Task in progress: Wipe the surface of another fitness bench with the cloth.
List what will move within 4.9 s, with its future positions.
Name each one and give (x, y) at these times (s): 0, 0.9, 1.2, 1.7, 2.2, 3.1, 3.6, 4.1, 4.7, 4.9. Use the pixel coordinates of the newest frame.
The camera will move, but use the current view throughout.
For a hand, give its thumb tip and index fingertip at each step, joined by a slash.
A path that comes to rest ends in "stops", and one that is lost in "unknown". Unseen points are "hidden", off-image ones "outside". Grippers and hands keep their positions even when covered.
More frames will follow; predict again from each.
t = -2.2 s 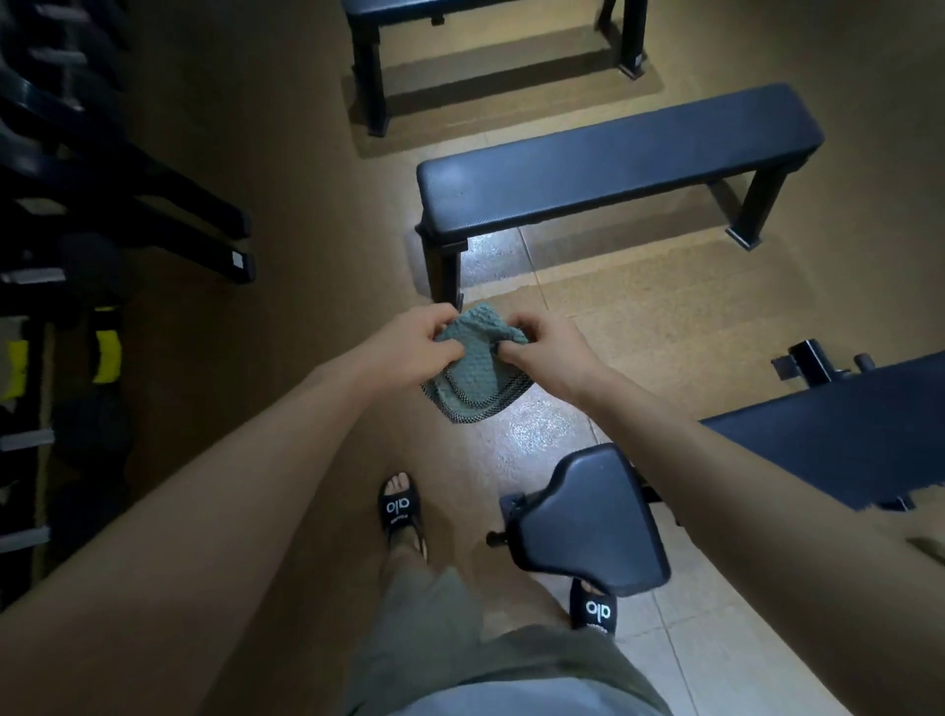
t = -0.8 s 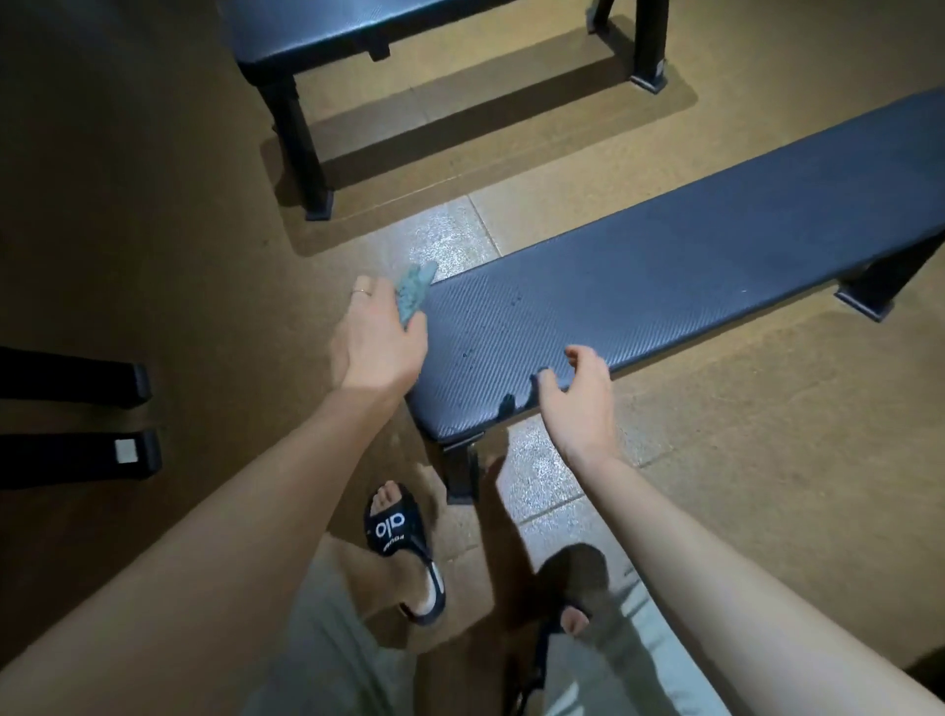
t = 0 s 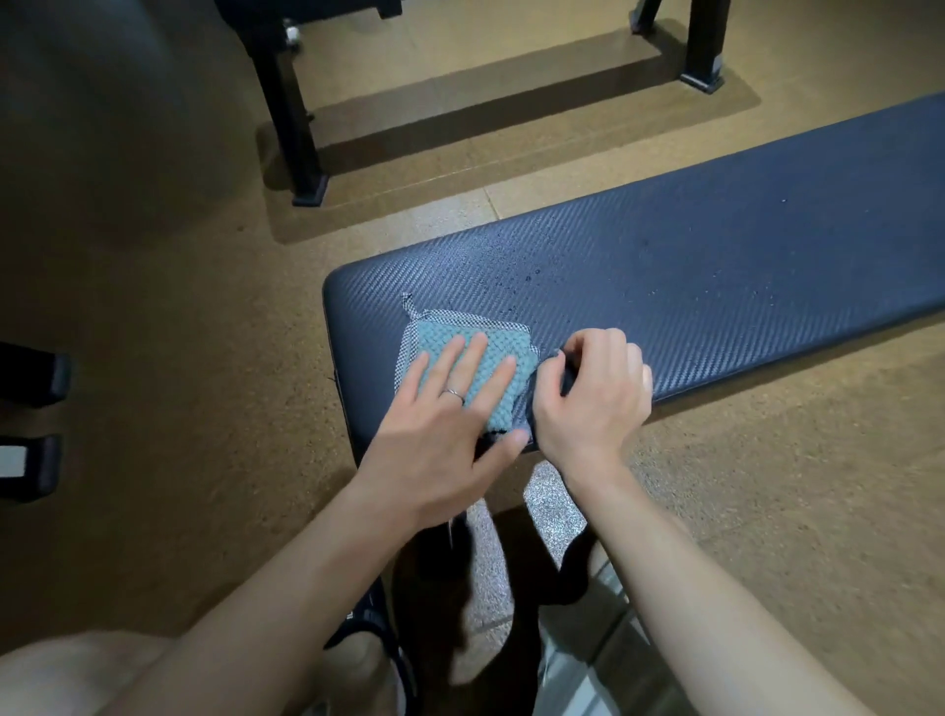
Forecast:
teal cleaning cloth: (467, 363) (432, 246) (359, 312) (362, 326) (356, 273) (523, 394) (527, 356) (555, 230) (594, 357) (559, 414)
left hand: (516, 427)/(507, 352) (435, 265)/(443, 234) (370, 339)/(379, 307) (375, 356)/(372, 319) (376, 302)/(369, 268) (490, 448)/(546, 401) (539, 396)/(549, 352) (545, 236)/(555, 210) (596, 416)/(627, 377) (547, 472)/(579, 429)
right hand: (563, 357)/(571, 363) (565, 362)/(572, 362) (566, 362)/(571, 362) (564, 362)/(570, 359) (566, 351)/(570, 356) (678, 324)/(679, 337) (677, 328)/(678, 342) (677, 327)/(678, 340) (718, 329)/(708, 335) (734, 336)/(736, 340)

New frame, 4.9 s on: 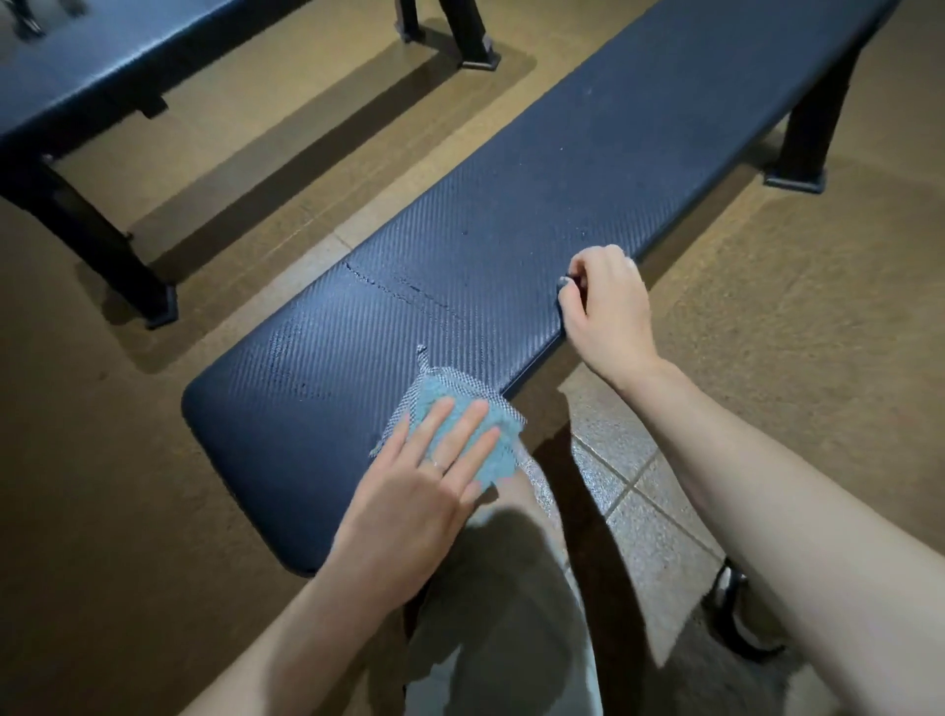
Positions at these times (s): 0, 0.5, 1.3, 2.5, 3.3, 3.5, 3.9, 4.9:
teal cleaning cloth: (456, 419) (502, 342) (424, 221) (585, 223) (624, 196) (626, 186) (590, 154) (529, 126)
left hand: (468, 476)/(481, 423) (498, 379)/(522, 334) (409, 213)/(405, 195) (609, 244)/(598, 204) (652, 239)/(637, 201) (643, 213)/(639, 176) (599, 166)/(600, 131) (523, 107)/(505, 136)
right hand: (571, 280)/(575, 282) (600, 257)/(585, 276) (605, 235)/(598, 249) (698, 193)/(689, 205) (710, 146)/(705, 158) (705, 147)/(697, 159) (696, 150)/(689, 165) (681, 154)/(675, 172)

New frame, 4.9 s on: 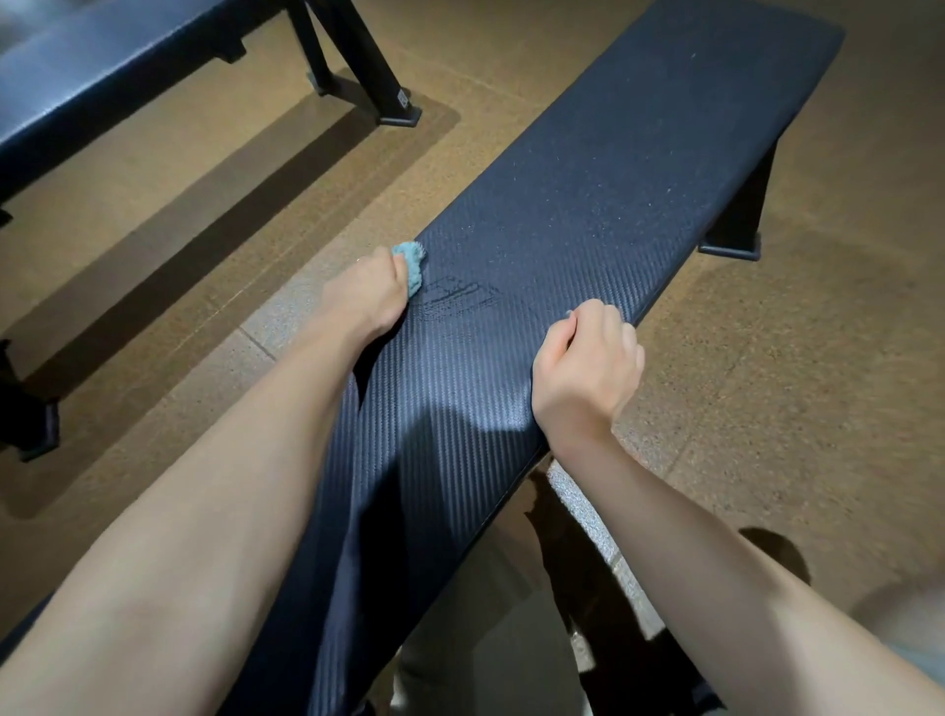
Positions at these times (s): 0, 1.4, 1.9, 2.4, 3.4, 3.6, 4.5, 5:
teal cleaning cloth: (411, 266) (577, 304) (556, 356) (491, 237) (463, 211) (496, 188) (603, 193) (643, 238)
left hand: (397, 251)/(386, 274) (594, 352)/(597, 291) (571, 402)/(565, 344) (493, 252)/(496, 218) (451, 199)/(438, 221) (487, 180)/(464, 187) (623, 213)/(612, 173) (673, 270)/(642, 229)
right hand: (576, 321)/(573, 338) (668, 282)/(654, 293) (661, 264)/(649, 294) (647, 263)/(637, 282) (648, 268)/(641, 285) (644, 267)/(640, 283) (721, 141)/(718, 163) (701, 136)/(700, 158)

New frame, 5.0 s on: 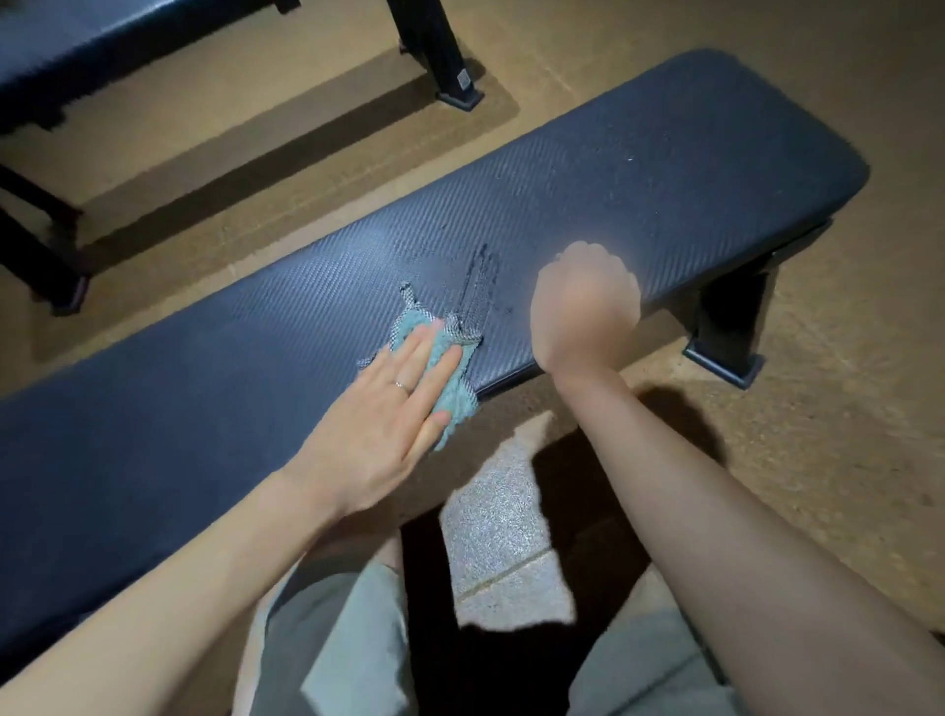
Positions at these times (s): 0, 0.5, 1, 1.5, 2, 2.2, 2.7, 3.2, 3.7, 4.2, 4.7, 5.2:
teal cleaning cloth: (434, 359) (470, 331) (451, 351) (516, 302) (471, 190) (463, 189) (425, 212) (507, 163) (551, 191) (615, 270) (657, 245) (694, 229)
left hand: (442, 407)/(450, 347) (476, 393)/(492, 336) (459, 406)/(469, 337) (527, 363)/(543, 304) (471, 204)/(481, 165) (453, 184)/(448, 178) (424, 200)/(408, 212) (510, 186)/(512, 146) (553, 230)/(568, 180) (615, 321)/(634, 265) (625, 295)/(679, 235) (689, 282)/(706, 223)
right hand: (571, 263)/(563, 287) (566, 261)/(563, 278) (586, 256)/(579, 248) (611, 243)/(593, 257) (604, 243)/(592, 249) (604, 246)/(592, 250) (593, 246)/(593, 245) (606, 249)/(594, 249) (608, 250)/(595, 251) (816, 207)/(813, 189) (819, 173)/(836, 141) (827, 176)/(834, 141)

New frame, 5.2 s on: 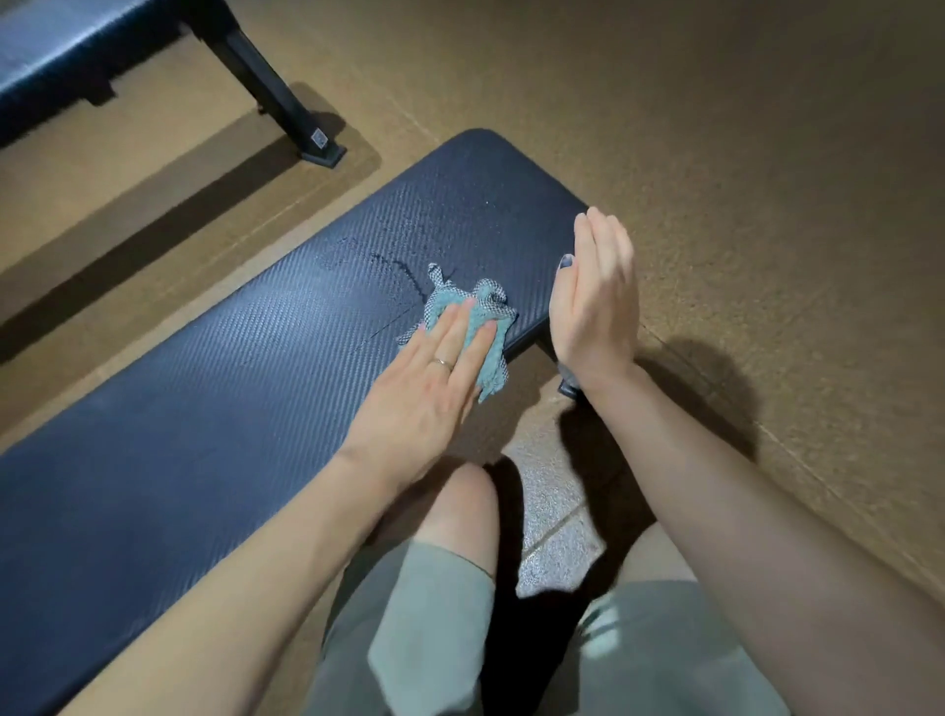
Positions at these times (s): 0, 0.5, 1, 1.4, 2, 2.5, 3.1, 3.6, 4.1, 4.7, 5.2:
teal cleaning cloth: (467, 326) (494, 294) (412, 240) (378, 227) (349, 237) (455, 171) (460, 254) (543, 184) (551, 220) (600, 231) (590, 227)
left hand: (472, 379)/(478, 319) (503, 352)/(510, 296) (416, 266)/(426, 219) (389, 248)/(394, 206) (338, 229)/(331, 244) (452, 159)/(438, 157) (460, 288)/(488, 243) (538, 182)/(552, 168) (540, 242)/(572, 217) (598, 212)/(576, 217) (590, 205)/(571, 216)
right hand: (580, 258)/(588, 218) (581, 257)/(589, 216) (582, 258)/(591, 218) (582, 258)/(589, 216) (583, 261)/(591, 220) (582, 262)/(591, 218) (575, 261)/(592, 219) (579, 258)/(611, 218) (601, 276)/(624, 222) (584, 264)/(632, 249) (515, 293)/(609, 260)

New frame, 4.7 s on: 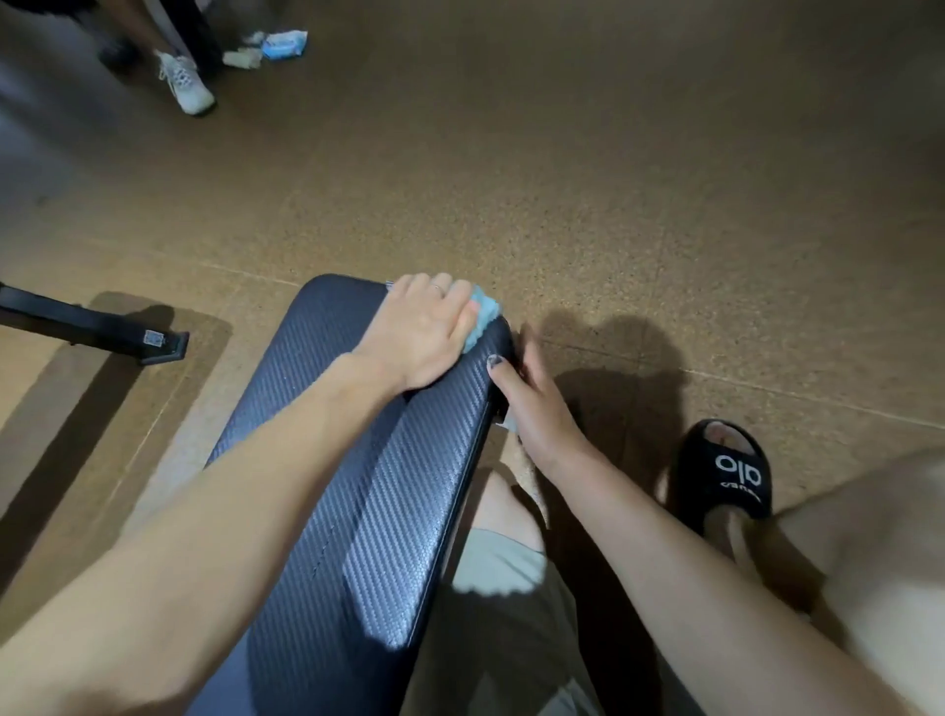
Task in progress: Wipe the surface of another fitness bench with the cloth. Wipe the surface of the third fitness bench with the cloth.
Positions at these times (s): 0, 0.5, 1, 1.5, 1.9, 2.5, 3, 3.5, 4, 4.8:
teal cleaning cloth: (478, 313) (467, 313) (349, 280) (311, 306) (275, 379) (375, 330) (440, 383) (523, 268) hidden hidden
left hand: (468, 302)/(450, 309) (456, 297)/(446, 311) (338, 272)/(341, 273) (290, 304)/(292, 286) (253, 381)/(253, 389) (390, 350)/(376, 315) (449, 416)/(453, 362) (513, 222)/(504, 266) unknown
right hand: (485, 355)/(515, 314) (441, 421)/(500, 332) (456, 419)/(507, 340) (452, 420)/(506, 336) (448, 424)/(490, 338) (455, 417)/(488, 337) (512, 379)/(489, 365) (554, 195)/(538, 198) unknown

